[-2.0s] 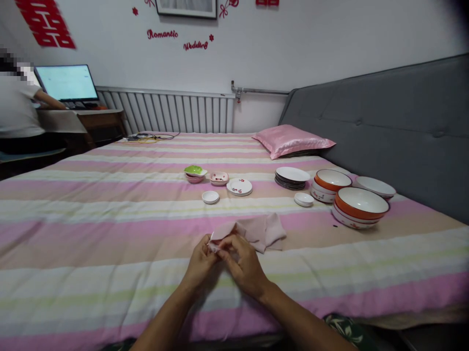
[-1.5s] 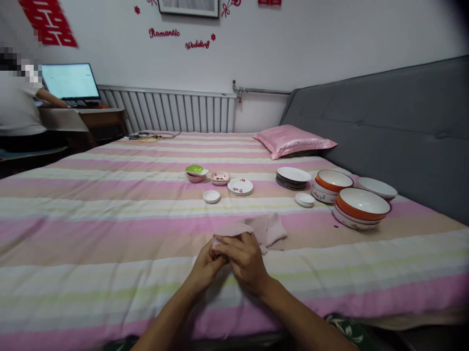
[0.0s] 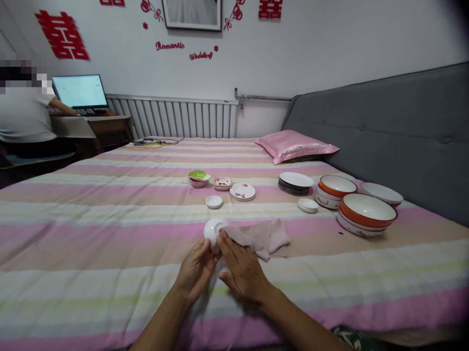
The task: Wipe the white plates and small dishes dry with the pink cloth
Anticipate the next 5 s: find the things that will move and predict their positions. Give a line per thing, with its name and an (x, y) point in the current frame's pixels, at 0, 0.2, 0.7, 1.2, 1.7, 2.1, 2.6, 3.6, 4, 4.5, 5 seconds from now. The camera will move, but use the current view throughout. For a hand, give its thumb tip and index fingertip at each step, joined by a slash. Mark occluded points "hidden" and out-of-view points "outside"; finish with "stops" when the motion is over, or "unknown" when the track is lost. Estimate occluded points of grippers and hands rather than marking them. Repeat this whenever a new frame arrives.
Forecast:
pink cloth: (260, 239) (261, 239) (266, 236) stops
small white dish: (215, 232) (217, 234) (221, 236) (233, 238) (236, 244) (235, 245) (232, 248) (235, 247) (233, 245) (239, 253) (230, 245)
left hand: (211, 239)/(215, 229) (213, 241)/(216, 233) (216, 240)/(222, 235) (225, 247)/(236, 238) (232, 252)/(244, 251) (234, 255)/(242, 263) (226, 246)/(239, 251) (230, 251)/(239, 255) (232, 253)/(239, 261) (237, 260)/(246, 260) (223, 248)/(230, 243)
right hand: (218, 276)/(219, 239) (227, 261)/(217, 241) (236, 251)/(228, 250) (234, 253)/(227, 251) (240, 248)/(237, 248) (240, 247)/(239, 246) (241, 244)/(240, 242) (249, 230)/(250, 229) (237, 247)/(234, 242) (241, 234)/(240, 236) (245, 231)/(238, 239)

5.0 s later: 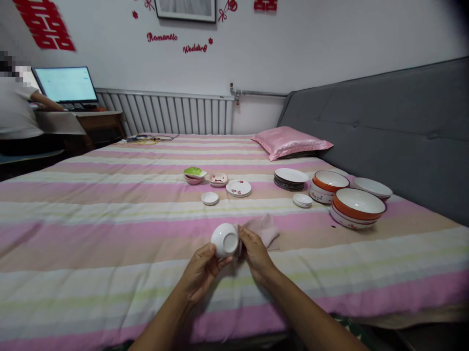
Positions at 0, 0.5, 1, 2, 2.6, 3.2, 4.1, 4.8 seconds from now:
pink cloth: (262, 230) (256, 231) (256, 232) (255, 233) (258, 229) (256, 217) (252, 213) (250, 218)
small white dish: (225, 241) (219, 238) (214, 241) (216, 244) (224, 252) (240, 183) (237, 197) (235, 191)
left hand: (217, 244)/(225, 239) (210, 236)/(212, 234) (213, 237)/(214, 225) (219, 249)/(216, 226) (228, 259)/(225, 232) (231, 175)/(239, 175) (234, 197)/(239, 191) (237, 192)/(230, 185)
right hand: (239, 226)/(233, 235) (230, 239)/(226, 242) (219, 259)/(211, 254) (223, 247)/(215, 242) (229, 242)/(233, 240) (245, 180)/(243, 178) (238, 190)/(237, 188) (238, 188)/(242, 190)

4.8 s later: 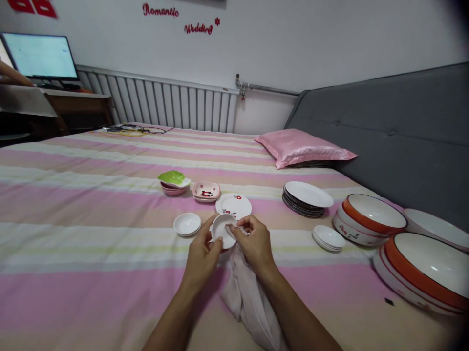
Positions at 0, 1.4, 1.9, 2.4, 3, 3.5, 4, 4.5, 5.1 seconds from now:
pink cloth: (248, 297) (248, 304) (248, 299) (245, 300) (249, 288) (243, 280) (236, 233) (238, 226) (246, 234)
small white dish: (224, 231) (223, 240) (219, 234) (221, 240) (216, 238) (200, 227) (182, 224) (216, 235) (220, 237)
left hand: (227, 237)/(218, 215) (236, 254)/(220, 214) (224, 244)/(225, 222) (209, 229)/(223, 238) (198, 222)/(222, 224) (180, 220)/(198, 215) (153, 224)/(181, 205) (202, 226)/(207, 215) (203, 232)/(216, 224)
right hand: (231, 225)/(237, 226) (224, 232)/(231, 233) (225, 230)/(231, 230) (230, 223)/(234, 227) (248, 209)/(253, 217) (243, 216)/(234, 212) (253, 239)/(244, 236) (240, 240)/(234, 213) (244, 218)/(245, 221)

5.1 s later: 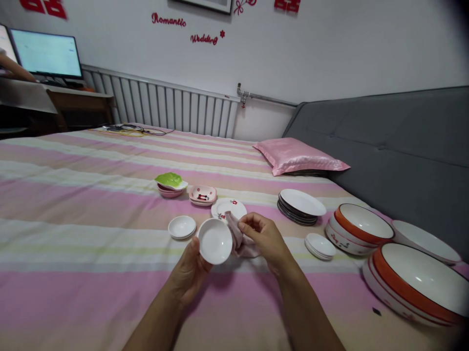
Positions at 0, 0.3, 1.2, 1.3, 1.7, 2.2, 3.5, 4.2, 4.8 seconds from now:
pink cloth: (240, 239) (239, 239) (242, 236) (242, 238) (250, 239) (254, 240) (259, 236) stops
small white dish: (215, 241) (216, 240) (216, 243) (220, 247) (222, 257) (226, 251) (221, 256) (219, 246) (222, 244)
left hand: (199, 234)/(211, 228) (202, 235)/(215, 224) (201, 226)/(227, 233) (205, 228)/(232, 238) (210, 232)/(232, 246) (217, 234)/(236, 243) (210, 250)/(217, 240) (211, 248)/(215, 250) (216, 250)/(221, 248)
right hand: (239, 223)/(240, 226) (235, 222)/(237, 222) (247, 213)/(247, 217) (240, 219)/(240, 222) (223, 239)/(225, 240) (228, 235)/(227, 234) (226, 240)/(216, 240) (228, 234)/(219, 229) (226, 234)/(220, 228)

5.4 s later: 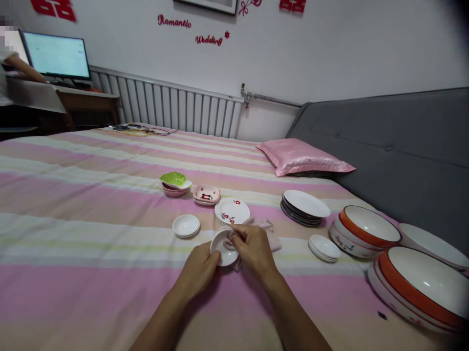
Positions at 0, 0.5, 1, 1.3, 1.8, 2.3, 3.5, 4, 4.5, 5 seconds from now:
small white dish: (225, 248) (226, 245) (226, 247) (226, 249) (225, 246) (227, 247) (225, 246) (228, 256) (230, 256) (229, 247)
right hand: (232, 235)/(223, 230) (233, 232)/(225, 226) (233, 237)/(220, 229) (232, 236)/(221, 230) (231, 234)/(224, 227) (232, 235)/(224, 229) (234, 232)/(220, 223) (227, 238)/(214, 237) (228, 240)/(215, 237) (232, 231)/(222, 226)

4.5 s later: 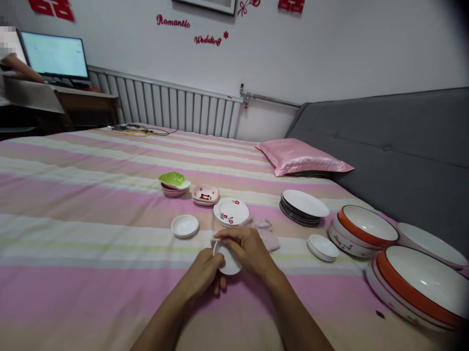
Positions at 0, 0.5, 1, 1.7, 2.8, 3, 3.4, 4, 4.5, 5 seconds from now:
pink cloth: (264, 235) (265, 236) (262, 234) (268, 229) (268, 229) (268, 229) (268, 229) (251, 237) (238, 242) (235, 240)
small white dish: (228, 256) (227, 247) (220, 239) (224, 236) (331, 231) (331, 232) (331, 234) (325, 244) stops
left hand: (223, 263)/(228, 280) (225, 255)/(232, 271) (220, 245)/(229, 264) (226, 240)/(231, 259) (235, 230)/(239, 246) (236, 233)/(237, 247) (235, 234)/(236, 245) (183, 221)/(174, 224) (180, 231)/(174, 231) (171, 231)/(173, 223)
right hand: (226, 240)/(213, 237) (230, 231)/(220, 226) (232, 226)/(225, 234) (234, 230)/(241, 245) (320, 229)/(312, 228) (321, 229)/(311, 227) (320, 231)/(312, 226) (261, 215)/(260, 221) (246, 231)/(249, 238) (250, 218)/(250, 229)

